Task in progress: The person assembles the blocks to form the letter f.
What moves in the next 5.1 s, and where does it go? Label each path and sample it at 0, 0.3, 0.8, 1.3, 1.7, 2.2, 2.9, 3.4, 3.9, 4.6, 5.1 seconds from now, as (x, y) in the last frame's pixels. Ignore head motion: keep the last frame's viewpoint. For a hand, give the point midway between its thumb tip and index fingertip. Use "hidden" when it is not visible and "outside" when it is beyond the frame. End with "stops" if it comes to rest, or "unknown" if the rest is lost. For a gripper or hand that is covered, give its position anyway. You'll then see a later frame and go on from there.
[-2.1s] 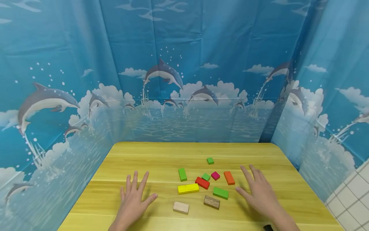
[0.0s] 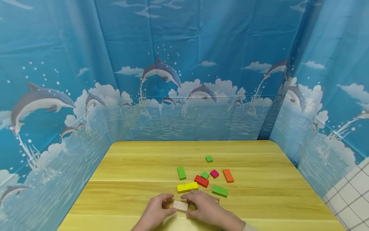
pale wooden block: (180, 206) (181, 206) (185, 209) (191, 212) stops
left hand: (181, 204) (182, 204) (188, 206) (194, 208) (195, 212) (191, 195) (190, 185) (189, 187) (194, 186) stops
right hand: (189, 206) (189, 209) (191, 209) (197, 214) stops

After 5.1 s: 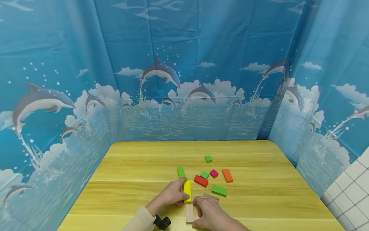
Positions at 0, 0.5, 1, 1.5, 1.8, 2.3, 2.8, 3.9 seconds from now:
dark brown wooden block: (212, 198) (212, 198) (212, 198) (212, 198) (207, 198) (208, 198) (207, 201) (197, 178)
right hand: (197, 215) (197, 216) (197, 216) (204, 204) (211, 196) (213, 199) (212, 200) (202, 175)

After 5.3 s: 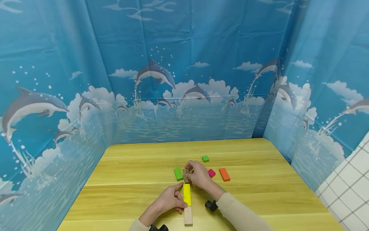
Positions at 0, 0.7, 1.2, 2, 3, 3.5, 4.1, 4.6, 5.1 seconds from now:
left hand: (192, 193) (192, 193) (191, 193) (184, 176) (183, 173) (182, 174) (183, 175) (185, 177) (185, 177)
right hand: (191, 172) (191, 176) (190, 176) (193, 182) unknown

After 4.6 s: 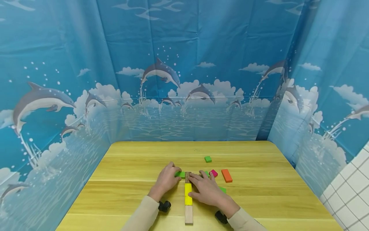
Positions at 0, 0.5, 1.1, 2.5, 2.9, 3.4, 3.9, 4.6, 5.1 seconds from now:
green rectangular block: (223, 191) (223, 191) hidden (217, 191) (217, 191) (216, 190) (213, 184) (205, 174) (200, 167)

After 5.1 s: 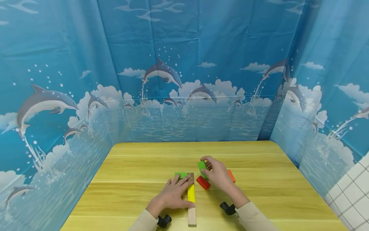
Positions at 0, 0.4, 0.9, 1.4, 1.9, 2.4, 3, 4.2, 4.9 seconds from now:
green rectangular block: (202, 168) (197, 165) (194, 165) (192, 164) stops
right hand: (206, 166) (201, 162) (198, 161) (197, 162) (195, 162) (195, 164) (197, 161) (202, 172) (206, 180)

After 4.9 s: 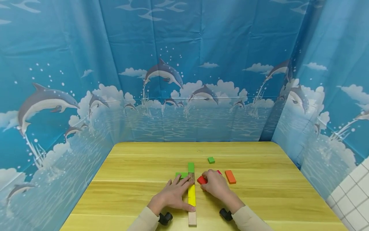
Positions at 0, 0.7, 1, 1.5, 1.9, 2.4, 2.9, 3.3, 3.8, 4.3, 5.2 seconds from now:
red rectangular block: (202, 181) (202, 179) (201, 177) stops
right hand: (207, 181) (208, 180) (207, 178) (205, 176) (204, 175) (204, 175) (204, 175) (204, 176) (207, 170) (220, 167) (232, 172)

